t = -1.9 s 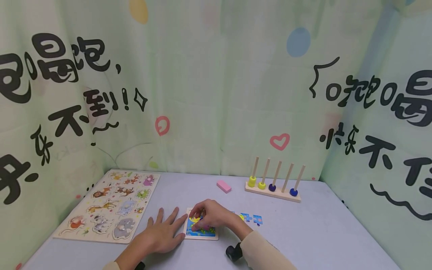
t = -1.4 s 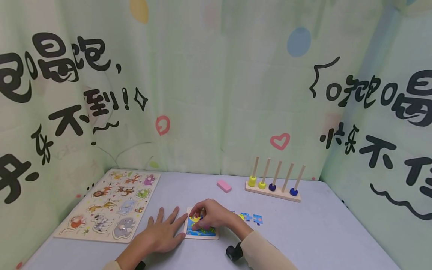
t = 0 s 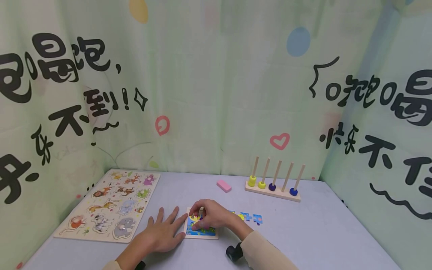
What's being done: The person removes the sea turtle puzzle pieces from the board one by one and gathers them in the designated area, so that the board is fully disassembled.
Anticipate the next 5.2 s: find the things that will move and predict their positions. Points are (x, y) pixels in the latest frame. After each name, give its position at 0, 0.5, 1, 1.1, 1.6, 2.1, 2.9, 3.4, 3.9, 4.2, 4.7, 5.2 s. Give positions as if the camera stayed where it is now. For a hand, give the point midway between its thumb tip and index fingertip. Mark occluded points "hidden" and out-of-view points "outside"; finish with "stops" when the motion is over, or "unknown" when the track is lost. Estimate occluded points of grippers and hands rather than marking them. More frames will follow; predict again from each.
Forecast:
yellow and blue puzzle piece: (194, 221) (194, 221) (194, 221) (194, 221) (194, 221) (194, 221) (194, 221) (194, 221) (195, 219) (205, 218) (223, 221) (229, 225)
right hand: (197, 219) (198, 219) (198, 218) (198, 218) (199, 218) (200, 218) (200, 216) (199, 213) (202, 210) (211, 210) (228, 214) (234, 217)

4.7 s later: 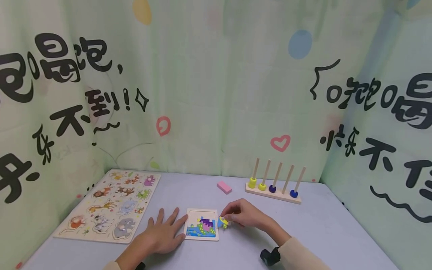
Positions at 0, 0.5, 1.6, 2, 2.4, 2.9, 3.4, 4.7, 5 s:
yellow and blue puzzle piece: (223, 223) (229, 226) (231, 228) stops
right hand: (228, 215) (234, 218) (236, 220) (236, 217) (228, 215) (213, 215) (207, 216) (207, 220) (207, 220)

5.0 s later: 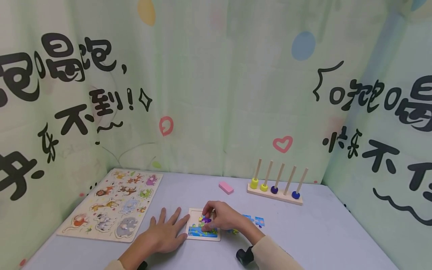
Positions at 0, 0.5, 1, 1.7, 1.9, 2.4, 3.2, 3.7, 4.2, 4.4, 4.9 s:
purple, pink and green puzzle piece: (205, 221) (205, 221) (205, 221) (205, 222) (205, 222) (210, 221) (241, 226) (246, 229) stops
right hand: (209, 220) (209, 221) (209, 220) (211, 214) (211, 213) (217, 212) (248, 217) (251, 221) stops

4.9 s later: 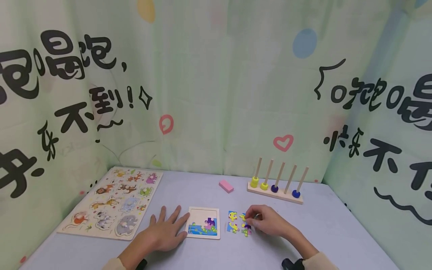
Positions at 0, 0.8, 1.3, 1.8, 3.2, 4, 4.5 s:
right hand: (250, 219) (234, 216) (222, 217) (216, 220) (215, 220) (217, 215) (218, 213)

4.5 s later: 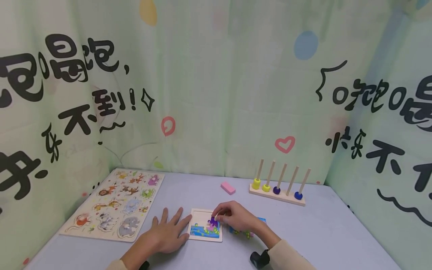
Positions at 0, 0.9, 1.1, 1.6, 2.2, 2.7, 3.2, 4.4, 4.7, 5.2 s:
purple and blue puzzle piece: (214, 222) (215, 221) (219, 222) (230, 224) (248, 225) (255, 227) (261, 231) stops
right hand: (220, 215) (222, 214) (224, 214) (235, 216) (252, 217) (261, 221) (266, 224) (267, 226) (266, 225) (256, 221)

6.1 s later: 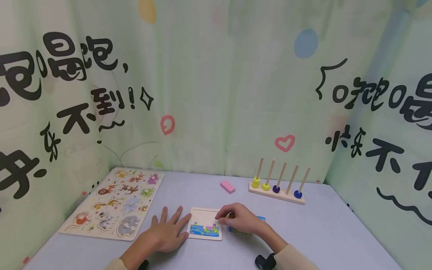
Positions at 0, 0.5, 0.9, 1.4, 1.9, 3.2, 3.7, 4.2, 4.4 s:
right hand: (223, 218) (209, 218) (204, 220) stops

